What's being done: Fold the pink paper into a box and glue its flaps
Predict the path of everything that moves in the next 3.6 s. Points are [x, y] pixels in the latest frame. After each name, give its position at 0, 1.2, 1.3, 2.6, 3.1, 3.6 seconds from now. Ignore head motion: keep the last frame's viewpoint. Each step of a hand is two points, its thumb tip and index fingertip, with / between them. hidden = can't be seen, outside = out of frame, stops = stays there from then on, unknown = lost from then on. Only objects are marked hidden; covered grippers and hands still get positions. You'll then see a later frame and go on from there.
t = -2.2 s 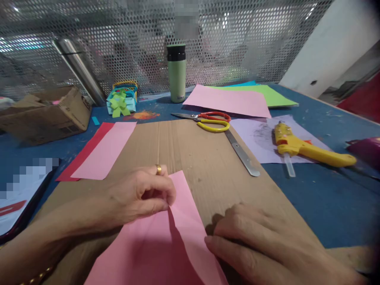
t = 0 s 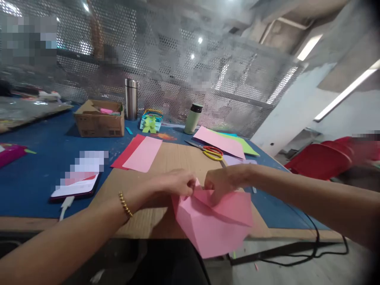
creased pink paper sheet: [213, 219] [209, 218] [213, 222] [205, 212] [205, 216] [205, 220]
left hand: [189, 194]/[188, 198] [185, 194]/[192, 198] stops
right hand: [212, 207]/[214, 200] [209, 207]/[205, 198] stops

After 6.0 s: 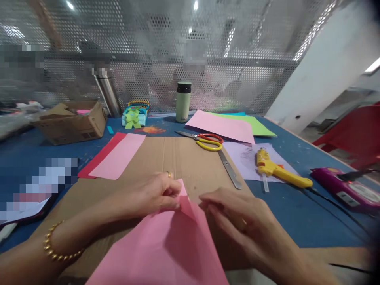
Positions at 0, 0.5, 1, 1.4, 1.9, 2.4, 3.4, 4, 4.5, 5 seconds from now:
creased pink paper sheet: [168, 244] [177, 249] [166, 245] [166, 246] [178, 245] [180, 245] [182, 237] [184, 243] [180, 246] [183, 242]
left hand: [176, 203]/[166, 206] [176, 206]/[174, 207] [184, 199]/[175, 205] [178, 200]/[176, 195] [175, 200]/[172, 194] [165, 201]/[175, 194] [144, 209]/[166, 210] [139, 207]/[165, 204] [153, 201]/[169, 208] [153, 205]/[164, 202]
right hand: [215, 210]/[201, 209] [186, 177]/[180, 181] [189, 179]/[183, 185] [185, 180]/[179, 182] [182, 196]/[180, 204] [173, 207]/[172, 213] [177, 205]/[168, 209] [183, 191]/[164, 202] [178, 194]/[164, 208] [177, 197]/[176, 211]

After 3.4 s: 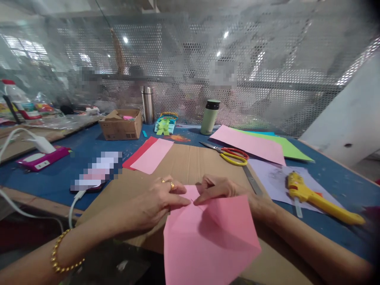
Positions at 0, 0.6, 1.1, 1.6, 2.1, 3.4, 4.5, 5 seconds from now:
creased pink paper sheet: [208, 236] [210, 241] [208, 241] [209, 241] [215, 242] [212, 244] [209, 246] [216, 244]
left hand: [175, 203]/[193, 209] [170, 200]/[192, 203] [184, 198]/[196, 208] [182, 201]/[191, 202] [191, 199]/[190, 204] stops
right hand: [205, 206]/[196, 208] [209, 196]/[193, 201] [206, 196]/[194, 205] [204, 200]/[204, 210] [201, 197]/[203, 208] [199, 198]/[201, 209] [204, 200]/[202, 209] [200, 200]/[198, 209]

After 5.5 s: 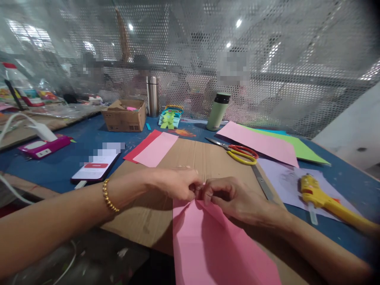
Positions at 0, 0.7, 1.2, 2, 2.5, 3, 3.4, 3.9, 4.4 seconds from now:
right hand: [209, 199]/[206, 209] [210, 198]/[207, 205] [212, 199]/[207, 206] [211, 199]/[206, 207] [211, 199]/[206, 206] [211, 199]/[205, 207] [209, 197]/[205, 207] [212, 211]/[204, 217] [219, 221]/[206, 219]

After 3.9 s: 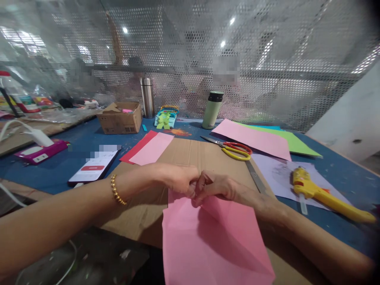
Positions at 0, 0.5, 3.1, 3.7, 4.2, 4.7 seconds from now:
creased pink paper sheet: [213, 239] [210, 238] [199, 252] [213, 223] [212, 217] [200, 215]
left hand: [191, 197]/[195, 200] [193, 198]/[192, 197] [196, 200]/[193, 197] [193, 202]/[193, 198] [192, 200]/[194, 196] [198, 201]/[180, 198]
right hand: [204, 205]/[197, 211] [210, 213]/[199, 213] [251, 230]/[221, 236] [224, 178]/[207, 184] [197, 208]/[206, 198] [199, 206]/[212, 196]

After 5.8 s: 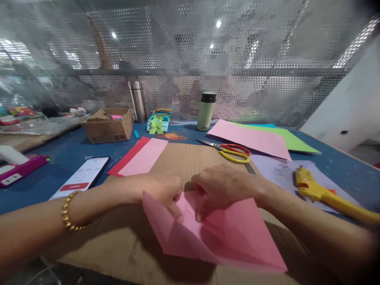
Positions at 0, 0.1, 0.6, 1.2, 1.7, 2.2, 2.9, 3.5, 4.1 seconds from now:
creased pink paper sheet: [211, 230] [211, 232] [215, 235] [214, 245] [214, 243] [221, 246] [227, 246] [225, 246] [224, 244]
left hand: [180, 220]/[164, 212] [181, 221]/[164, 210] [180, 222]/[179, 189] [182, 216]/[179, 208] [183, 219]/[184, 201] [182, 220]/[191, 202] [183, 219]/[173, 200] stops
right hand: [196, 222]/[201, 199] [194, 222]/[195, 196] [196, 219]/[188, 194] [200, 221]/[186, 204] [198, 217]/[182, 200] [193, 218]/[189, 195] [196, 218]/[201, 220] [200, 214]/[193, 219] [198, 212]/[192, 218]

